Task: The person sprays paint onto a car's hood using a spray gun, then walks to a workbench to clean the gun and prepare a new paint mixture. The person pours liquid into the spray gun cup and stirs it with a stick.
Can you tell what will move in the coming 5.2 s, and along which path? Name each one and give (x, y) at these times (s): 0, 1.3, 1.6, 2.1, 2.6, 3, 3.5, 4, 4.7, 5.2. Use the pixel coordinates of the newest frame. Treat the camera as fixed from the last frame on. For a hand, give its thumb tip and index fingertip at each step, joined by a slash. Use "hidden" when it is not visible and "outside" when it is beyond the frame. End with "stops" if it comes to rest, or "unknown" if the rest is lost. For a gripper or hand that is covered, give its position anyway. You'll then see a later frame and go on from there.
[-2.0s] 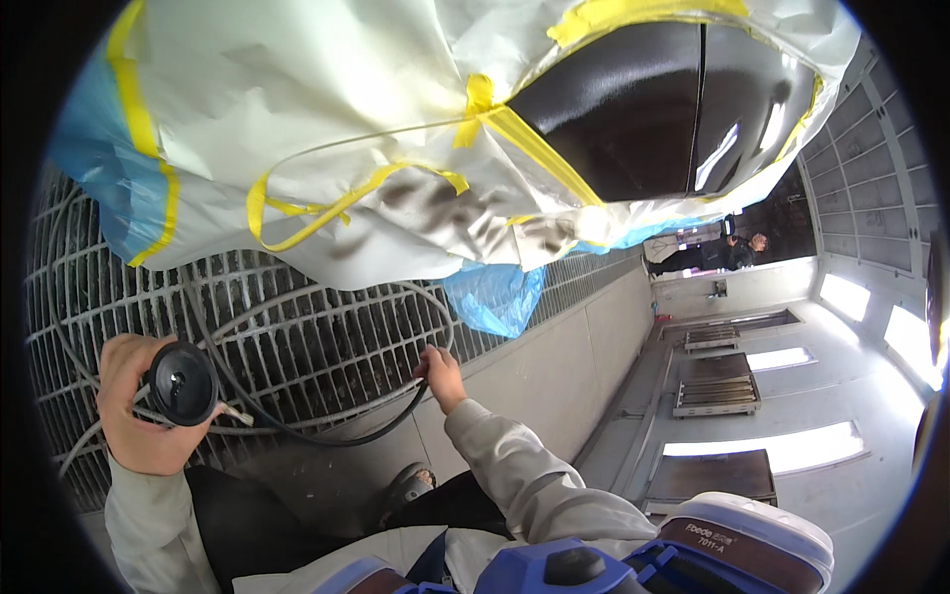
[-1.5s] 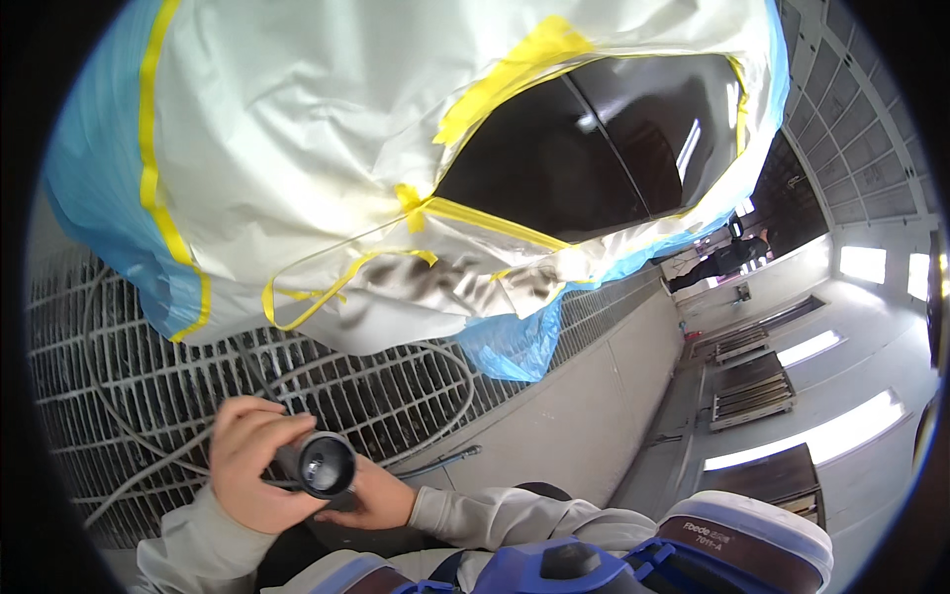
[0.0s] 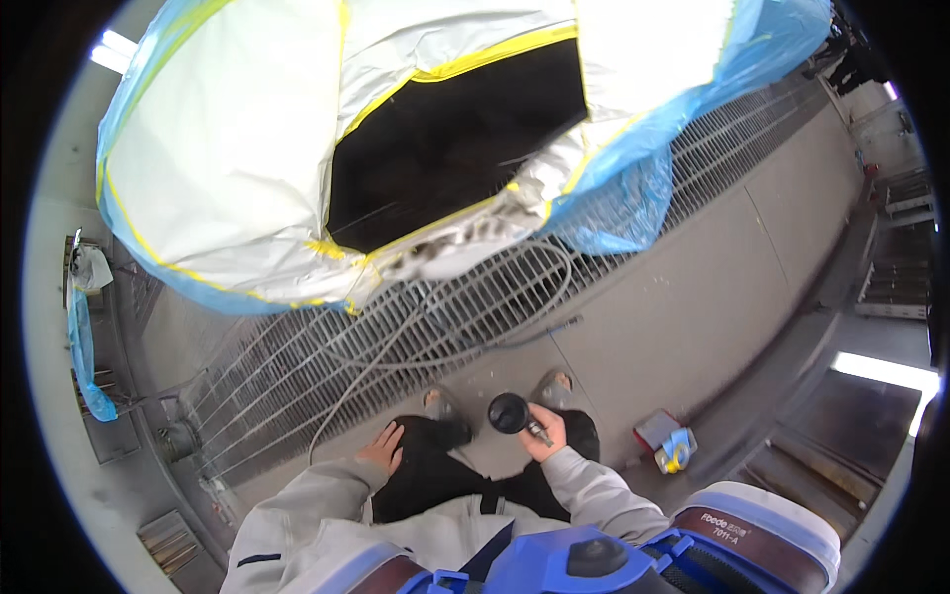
small spray gun with metal cup: (525, 425) (894, 325) (890, 318) (905, 216) (903, 180) (900, 172) hidden (927, 248) (917, 292) (909, 287)
black spray cup lid: (508, 413) (916, 313) (905, 323) (912, 221) (908, 184) (903, 174) hidden hidden hidden (914, 298)
left hand: (403, 455)/(403, 429) (625, 364)/(612, 368) (735, 170)/(724, 173) (792, 131)/(783, 132) (803, 108)/(797, 107) (855, 96)/(852, 94) (871, 114)/(867, 112) (896, 142)/(894, 135) (903, 148)/(902, 146) (912, 202)/(913, 205)
right hand: (519, 426)/(520, 406) (877, 328)/(872, 319) (879, 313)/(878, 309) (900, 209)/(899, 207) (898, 174)/(897, 174) (897, 167)/(896, 168) (910, 168)/(910, 170) (922, 240)/(921, 246) (915, 285)/(913, 290) (906, 279)/(906, 282)

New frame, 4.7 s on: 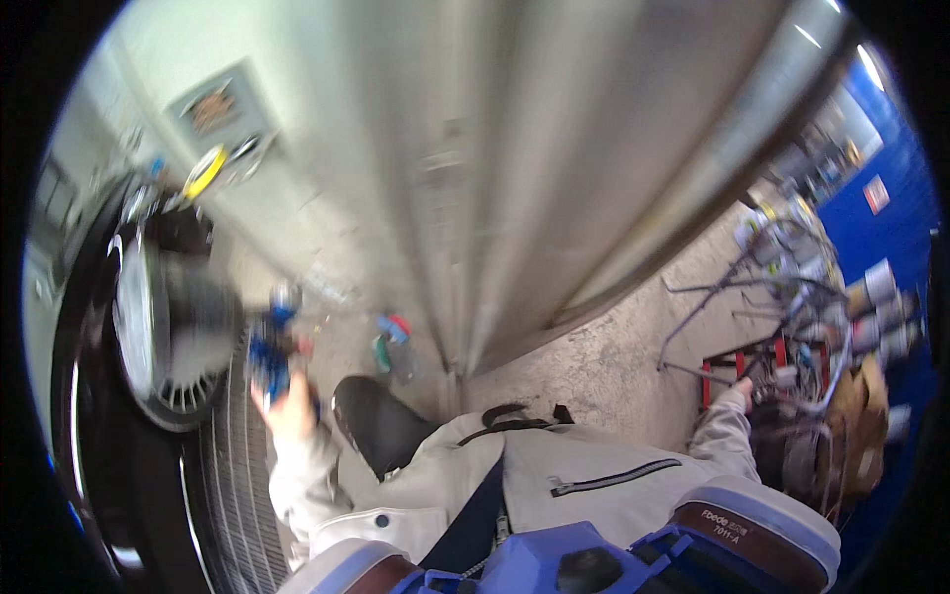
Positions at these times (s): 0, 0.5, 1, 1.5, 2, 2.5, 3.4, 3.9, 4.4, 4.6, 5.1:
small spray gun with metal cup: (763, 391) (727, 440) (722, 406) (718, 222) (739, 222) (753, 192) (769, 155) (785, 174) (811, 180) (821, 184) (830, 218)
black spray cup lid: hidden (755, 435) (735, 392) (733, 210) (751, 215) (762, 188) (773, 154) (790, 177) (814, 182) (825, 186) (834, 222)
blue spray gun with large grey cup: (230, 339) (663, 353) (768, 222) (710, 160) (634, 131) (668, 90) (712, 68) (770, 110) (798, 134) (806, 140) (835, 165)
left hand: (297, 362)/(289, 345) (570, 392)/(586, 385) (705, 244)/(716, 242) (669, 213)/(672, 206) (614, 168)/(611, 164) (650, 119)/(646, 113) (698, 86)/(697, 84) (754, 119)/(756, 120) (782, 139)/(785, 142) (791, 144)/(793, 146) (822, 169)/(824, 171)
right hand: (748, 381)/(748, 390) (704, 445)/(711, 439) (708, 410)/(709, 410) (705, 227)/(704, 225) (730, 220)/(729, 231) (740, 185)/(742, 191) (764, 155)/(764, 155) (779, 169)/(781, 172) (807, 176)/(808, 178) (817, 180)/(818, 182) (826, 212)/(827, 215)

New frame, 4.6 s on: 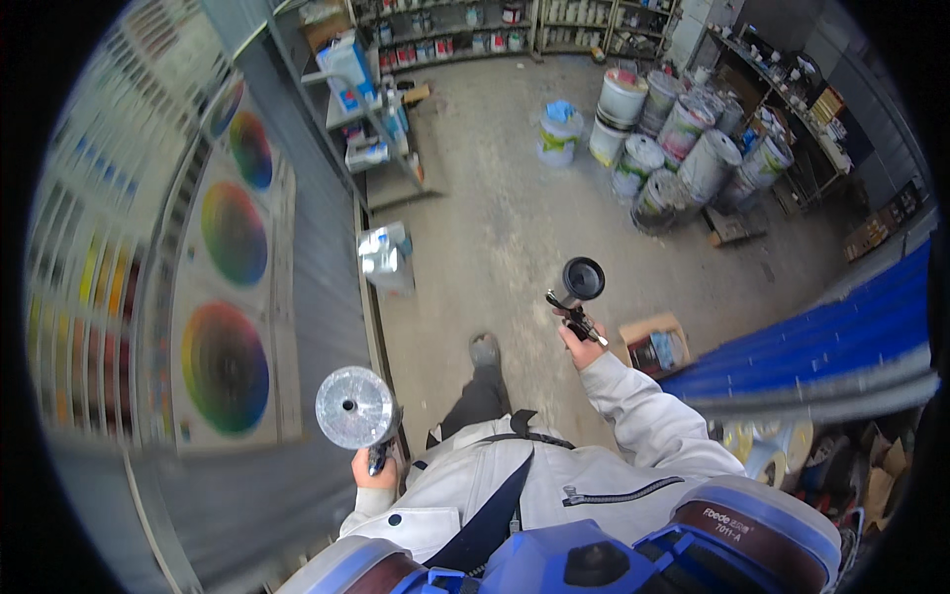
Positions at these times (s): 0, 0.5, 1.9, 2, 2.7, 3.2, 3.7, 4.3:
small spray gun with metal cup: (574, 304) (616, 228) (630, 31) (643, 29) (709, 51) (746, 67) (760, 73) (772, 70)
black spray cup lid: (583, 278) (629, 214) (640, 33) (653, 31) (719, 55) (755, 72) (768, 78) (778, 71)
blue spray gun with large grey cup: (365, 425) (409, 77) outside (578, 1) (701, 23) (761, 50) (785, 82) (781, 69)
left hand: (385, 457)/(384, 435) (404, 145)/(411, 136) (551, 16)/(555, 16) (559, 18)/(563, 18) (693, 30)/(694, 32) (755, 56)/(755, 57) (781, 87)/(779, 86) (763, 63)/(766, 67)
right hand: (563, 333)/(560, 318) (600, 240)/(602, 233) (619, 29)/(623, 30) (631, 27)/(636, 28) (700, 47)/(705, 51) (738, 63)/(742, 66) (752, 69)/(755, 72) (763, 66)/(769, 70)

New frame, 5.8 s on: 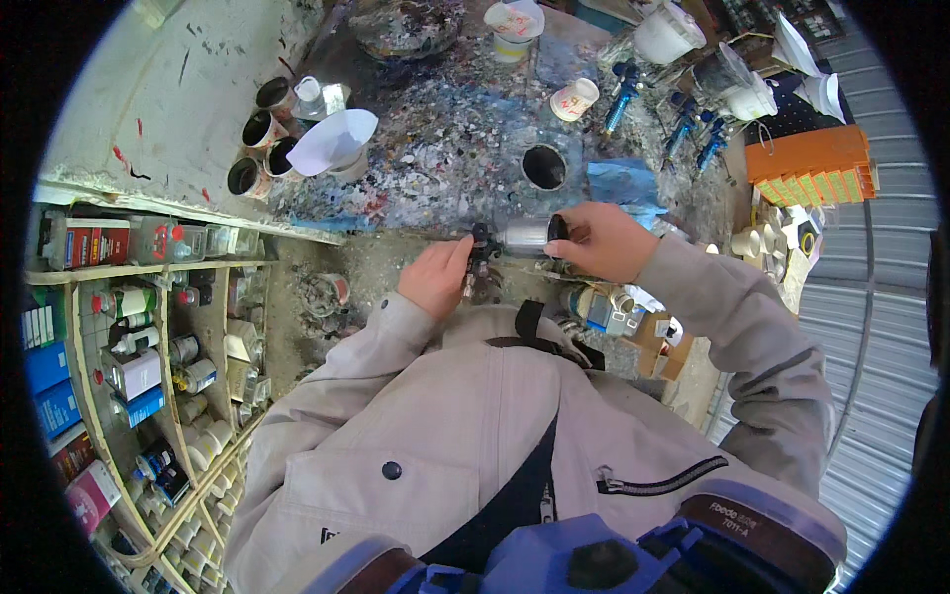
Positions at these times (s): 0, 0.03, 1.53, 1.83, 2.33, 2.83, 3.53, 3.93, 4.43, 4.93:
small spray gun with metal cup: (500, 241) (503, 238) (352, 252) (274, 291) (257, 294) (253, 295) (207, 228) (250, 64) outside outside
black spray cup lid: (558, 236) (562, 234) hidden (623, 186) stops
white paper cone strainer: (331, 141) (331, 141) (331, 141) (341, 142) (346, 150) outside outside outside outside (687, 178)
flat metal stirring stick: hidden hidden hidden hidden (400, 119) outside hidden hidden outside (634, 157)
translucent plastic mixing cup: (349, 168) (349, 168) (349, 168) (349, 168) (355, 177) outside outside stops
left hand: (456, 272)/(468, 238) (459, 270)/(471, 236) (363, 266)/(349, 245) (290, 301)/(277, 290) (274, 309)/(262, 289) (273, 302)/(261, 286) (237, 238)/(228, 231) (267, 100)/(253, 101) (322, 23)/(308, 12) (325, 25)/(316, 7)
right hand: (551, 253)/(559, 242) (556, 250)/(564, 239) (556, 162)/(566, 135) (359, 112)/(381, 98) (389, 137)/(397, 134) outside outside outside outside (680, 211)/(671, 197)

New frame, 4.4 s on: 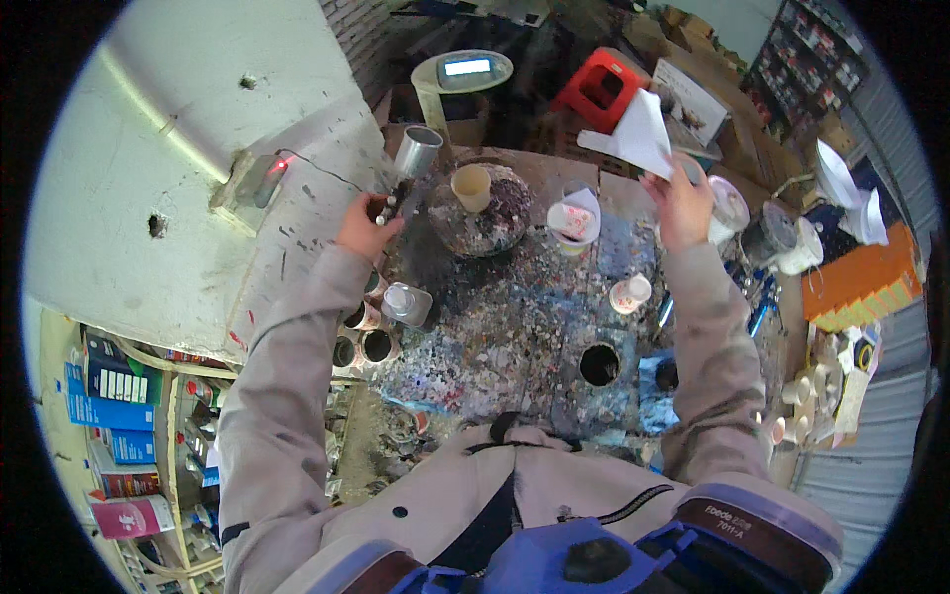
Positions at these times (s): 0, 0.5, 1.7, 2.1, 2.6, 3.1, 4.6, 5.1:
small spray gun with metal cup: (405, 175) (420, 173) (417, 169) (421, 161) (597, 363) (678, 593) outside outside
white paper cone strainer: (643, 134) (717, 377) (732, 429) (729, 446) (671, 573) outside (313, 592) outside
flat metal stirring stick: (601, 143) (678, 352) (703, 398) (704, 415) outside outside hidden hidden
left hand: (403, 223)/(389, 205) (407, 210)/(397, 189) (405, 202)/(392, 179) (415, 198)/(402, 179) (560, 405)/(563, 378) outside/(662, 587) outside outside
right hand: (666, 160)/(665, 152) (714, 400)/(709, 386) (726, 454)/(726, 438) (717, 469)/(714, 457) (652, 588)/(651, 584) outside (310, 586)/(314, 586) outside

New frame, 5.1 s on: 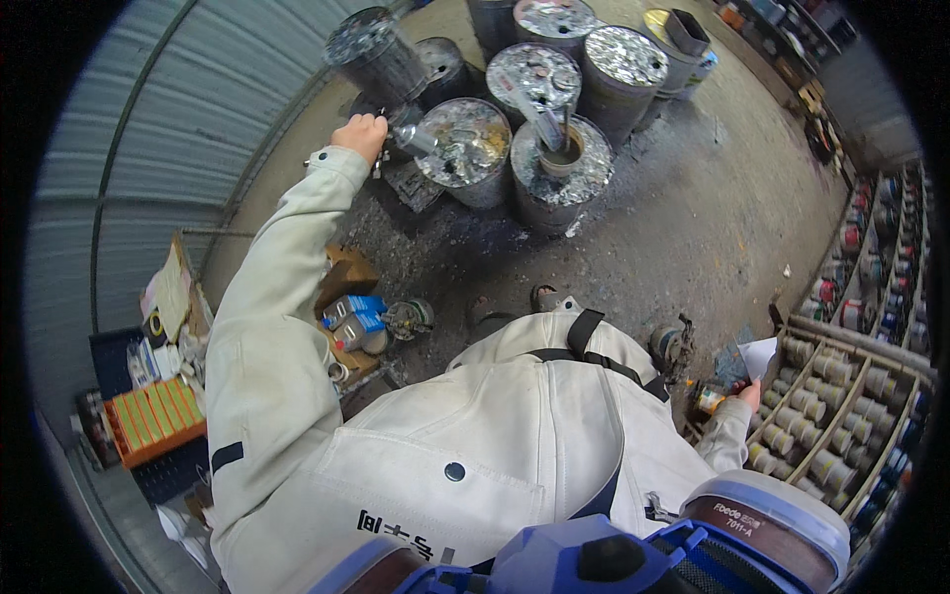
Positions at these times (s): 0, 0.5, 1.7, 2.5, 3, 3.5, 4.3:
small spray gun with metal cup: (398, 134) (339, 288) (348, 518) (328, 523) (347, 568) (367, 585) (362, 573)
white paper cone strainer: (758, 356) (540, 160) (290, 551) (264, 545) (281, 562) (349, 538) (352, 557)
flat metal stirring stick: hidden hidden (268, 546) (248, 545) (259, 550) (277, 533) (283, 585)
left hand: (372, 137)/(373, 134) (372, 313)/(356, 316) (361, 517)/(352, 522) (332, 517)/(328, 525) (345, 556)/(352, 560) (363, 561)/(372, 574) (369, 568)/(369, 580)
right hand: (757, 374)/(750, 378) (563, 156)/(564, 155) (280, 551)/(278, 552) (260, 552)/(258, 549) (267, 558)/(265, 557) (277, 531)/(272, 529) (270, 585)/(281, 586)

